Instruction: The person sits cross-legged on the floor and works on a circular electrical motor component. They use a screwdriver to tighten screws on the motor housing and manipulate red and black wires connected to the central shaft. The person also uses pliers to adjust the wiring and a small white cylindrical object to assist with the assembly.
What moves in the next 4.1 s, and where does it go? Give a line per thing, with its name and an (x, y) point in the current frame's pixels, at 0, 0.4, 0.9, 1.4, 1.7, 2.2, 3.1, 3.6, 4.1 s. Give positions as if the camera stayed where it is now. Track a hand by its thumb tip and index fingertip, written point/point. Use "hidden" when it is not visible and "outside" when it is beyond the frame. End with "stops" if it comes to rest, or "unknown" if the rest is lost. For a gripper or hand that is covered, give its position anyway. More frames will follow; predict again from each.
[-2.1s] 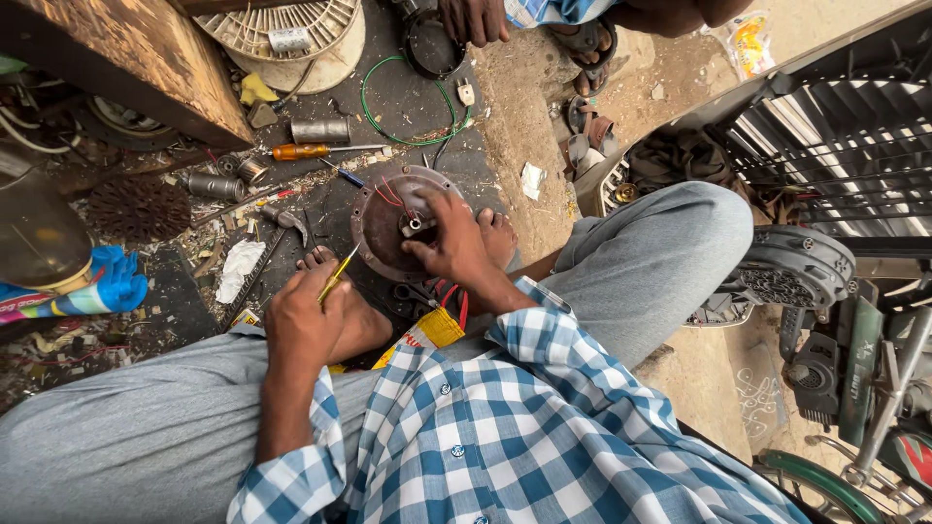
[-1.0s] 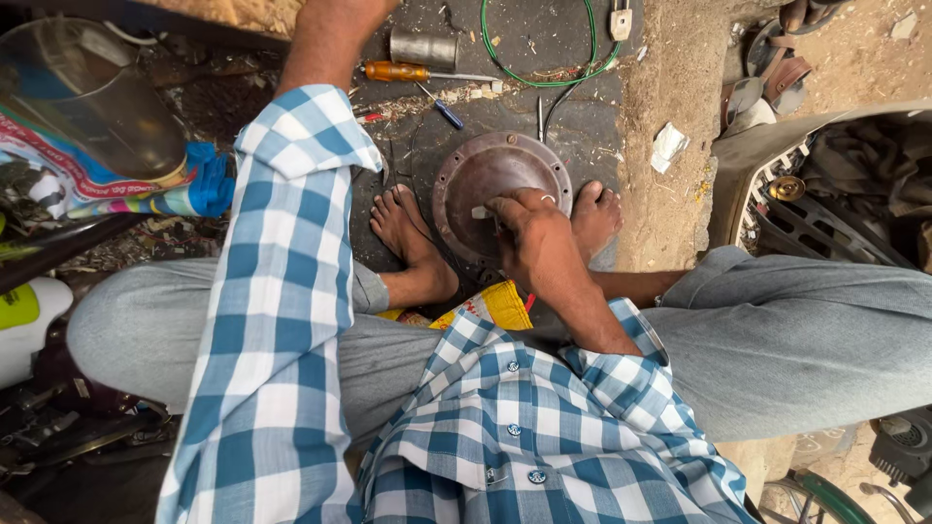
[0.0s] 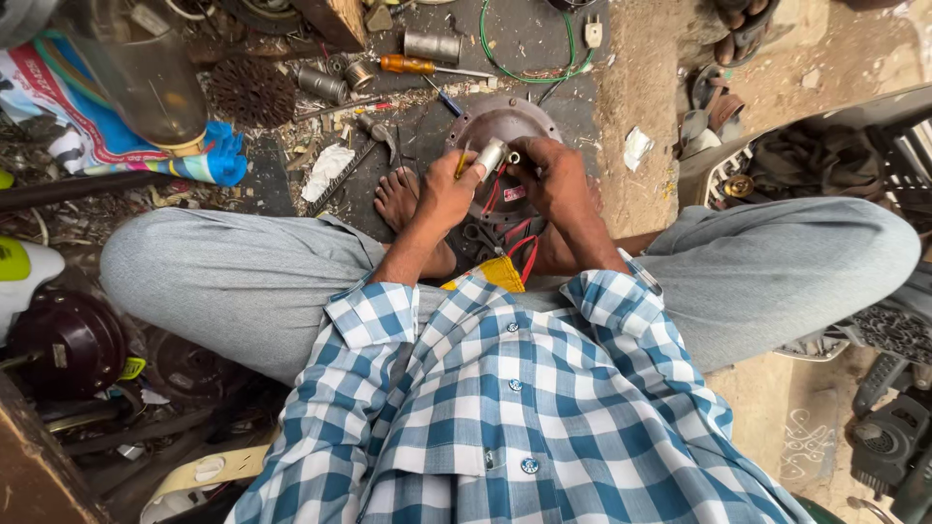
small yellow screwdriver: (462, 162) (473, 155) (446, 160) (453, 169) (448, 166) (465, 172) (502, 184) (495, 185) (495, 187)
white cylindrical capacitor: (489, 157) (496, 158) (494, 137) stops
left hand: (480, 164)/(477, 157) (489, 171)/(476, 150) (466, 169)/(459, 168) (477, 178)/(462, 185) (468, 172)/(463, 175) (514, 184)/(522, 178) (519, 187)/(522, 155) (511, 183)/(505, 151) (515, 186)/(508, 151)
right hand: (511, 167)/(513, 144) (515, 175)/(511, 153) (515, 197)/(531, 184) (529, 196)/(537, 195) (539, 200)/(546, 194) (525, 201)/(534, 190) (523, 193)/(523, 199) (528, 197)/(533, 187) (521, 195)/(526, 188)

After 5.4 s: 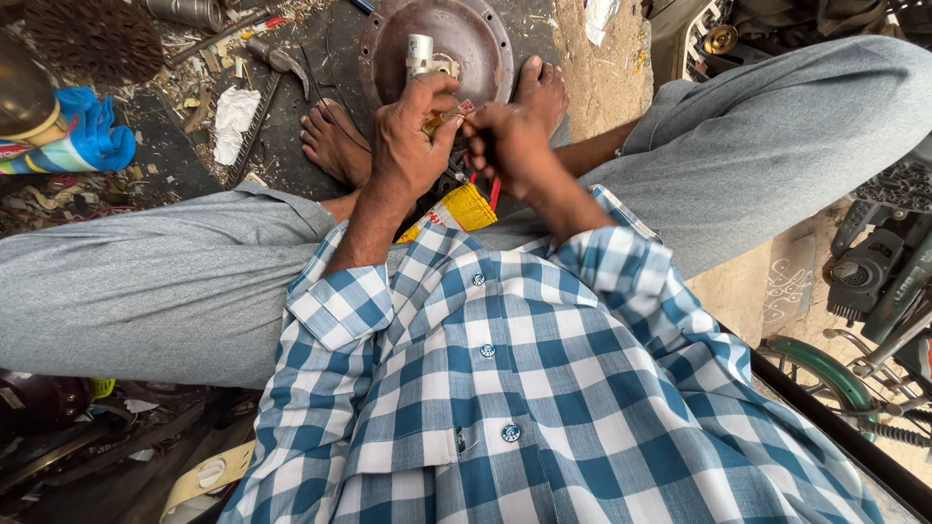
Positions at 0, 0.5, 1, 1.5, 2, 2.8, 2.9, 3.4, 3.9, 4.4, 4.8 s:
small yellow screwdriver: (433, 125) (429, 109) (417, 88) (359, 105) (386, 113) (386, 113) (380, 119) (412, 110) (440, 109) (468, 108) (453, 114)
left hand: (460, 111)/(448, 76) (456, 104)/(442, 62) (450, 84)/(439, 50) (400, 87)/(382, 88) (413, 120)/(400, 110) (405, 116)/(395, 117) (405, 110)/(395, 117) (447, 98)/(438, 87) (471, 103)/(470, 90) (471, 107)/(472, 99) (478, 107)/(473, 84)
right hand: (470, 109)/(465, 113) (475, 109)/(482, 102) (435, 118)/(432, 112) (474, 89)/(476, 78) (497, 78)/(496, 58) (521, 63)/(522, 70) (519, 65)/(521, 72) (499, 88)/(506, 92) (488, 110)/(489, 106) (493, 115)/(493, 93) (491, 109)/(494, 113)

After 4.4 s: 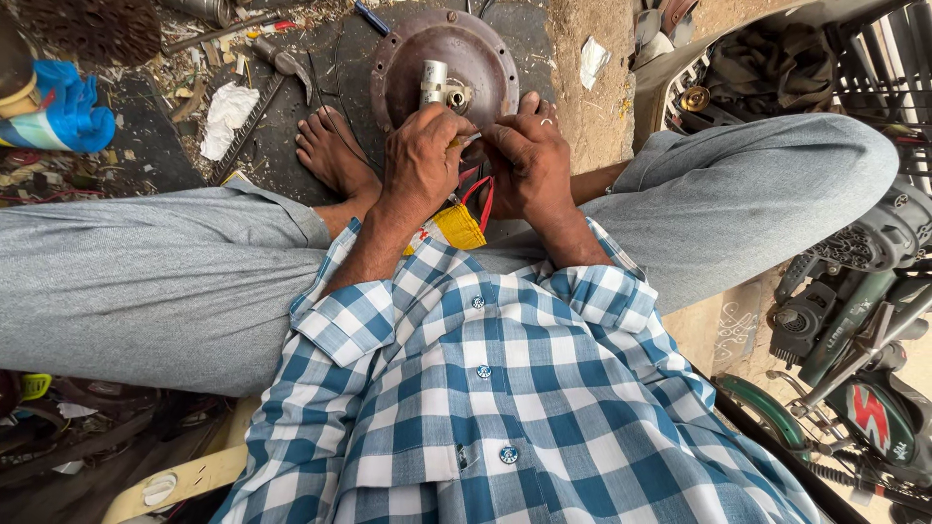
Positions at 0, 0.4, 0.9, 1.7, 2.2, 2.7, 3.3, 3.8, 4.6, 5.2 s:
small yellow screwdriver: (460, 140) (445, 143) (449, 150) (447, 152) (441, 148) (451, 153) (440, 151) (441, 147) (446, 142) (450, 138)
left hand: (463, 139)/(465, 132) (470, 141)/(469, 119) (469, 144)/(468, 112) (467, 147)/(468, 103) (462, 145)/(455, 106) (461, 147)/(460, 107) (461, 148)/(457, 103) (453, 149)/(453, 105) (453, 149)/(466, 105) (453, 139)/(457, 101)
right hand: (483, 149)/(485, 130) (481, 143)/(483, 147) (484, 143)/(482, 153) (487, 148)/(485, 158) (478, 156)/(482, 140) (484, 136)/(488, 138) (469, 154)/(477, 154) (474, 159)/(471, 134) (470, 160)/(475, 133) (472, 128)/(490, 138)

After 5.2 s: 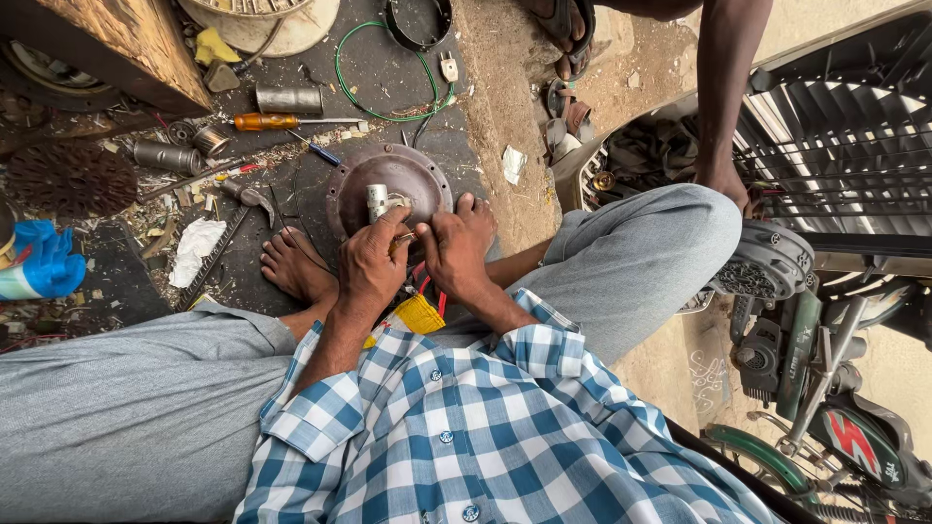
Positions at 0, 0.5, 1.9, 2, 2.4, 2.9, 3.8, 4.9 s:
small yellow screwdriver: (403, 237) hidden (331, 219) (329, 218) (327, 220) (324, 222) hidden hidden
left hand: (406, 237)/(405, 207) (355, 206)/(341, 180) (354, 205)/(313, 167) (352, 202)/(315, 167) (342, 208)/(319, 183) (349, 200)/(327, 174) (351, 203)/(340, 181) (342, 230)/(338, 219)
right hand: (422, 227)/(439, 232) (451, 165)/(531, 82) unknown

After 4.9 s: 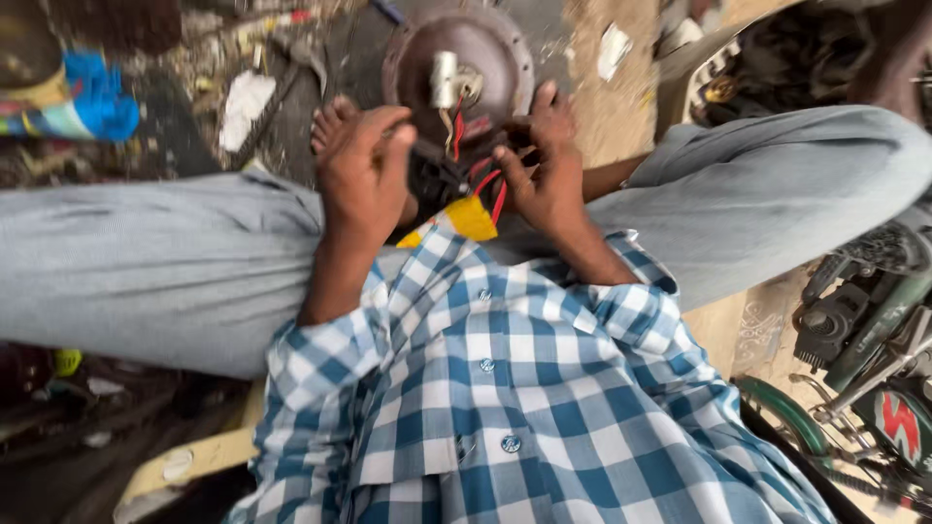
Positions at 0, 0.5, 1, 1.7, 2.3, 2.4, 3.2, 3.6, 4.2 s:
small yellow screwdriver: hidden (422, 182) (402, 168) (424, 163) (447, 158) (450, 157) (448, 153) hidden hidden
left hand: (401, 137)/(399, 123) (440, 172)/(436, 158) (422, 153)/(419, 144) (437, 152)/(443, 136) (467, 148)/(464, 141) (467, 148)/(464, 139) (465, 149)/(459, 145) (466, 148)/(454, 145) (475, 153)/(470, 142)
right hand: (499, 149)/(506, 125) (453, 192)/(462, 183) (463, 142)/(479, 143) (475, 150)/(475, 158) (515, 139)/(520, 134) (498, 154)/(504, 139) (504, 148)/(510, 144) (464, 226)/(461, 208) (473, 237)/(469, 219)

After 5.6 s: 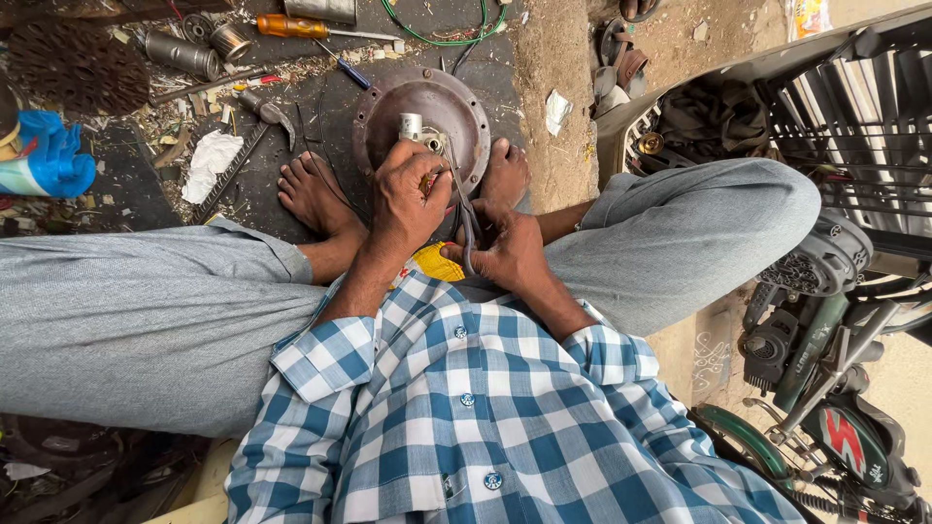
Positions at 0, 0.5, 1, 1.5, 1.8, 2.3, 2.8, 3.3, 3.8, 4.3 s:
round brown fan motor: (421, 131) (421, 131) (421, 131) (421, 131) (421, 131) (421, 131) (421, 131) (416, 141) (433, 186) (435, 197)
small yellow screwdriver: hidden hidden hidden (416, 181) (390, 150) hidden hidden hidden (344, 184) (339, 221)
metal scissors: (465, 215) (464, 210) (501, 197) (477, 211) (461, 220) (432, 236) stops
left hand: (444, 175)/(441, 166) (442, 178)/(440, 170) (440, 171)/(437, 164) (437, 168)/(432, 162) (416, 141)/(417, 131) (444, 181)/(444, 172) (442, 179)/(433, 180) (347, 137)/(335, 117) (359, 145)/(361, 137) (357, 159)/(360, 180)
right hand: (444, 256)/(460, 216) (452, 240)/(464, 213) (464, 225)/(509, 189) (433, 198)/(460, 138) (431, 225)/(442, 180) (455, 205)/(455, 189) (458, 163)/(454, 164) (469, 101)/(471, 90) (497, 159)/(487, 148) (496, 166)/(483, 175)

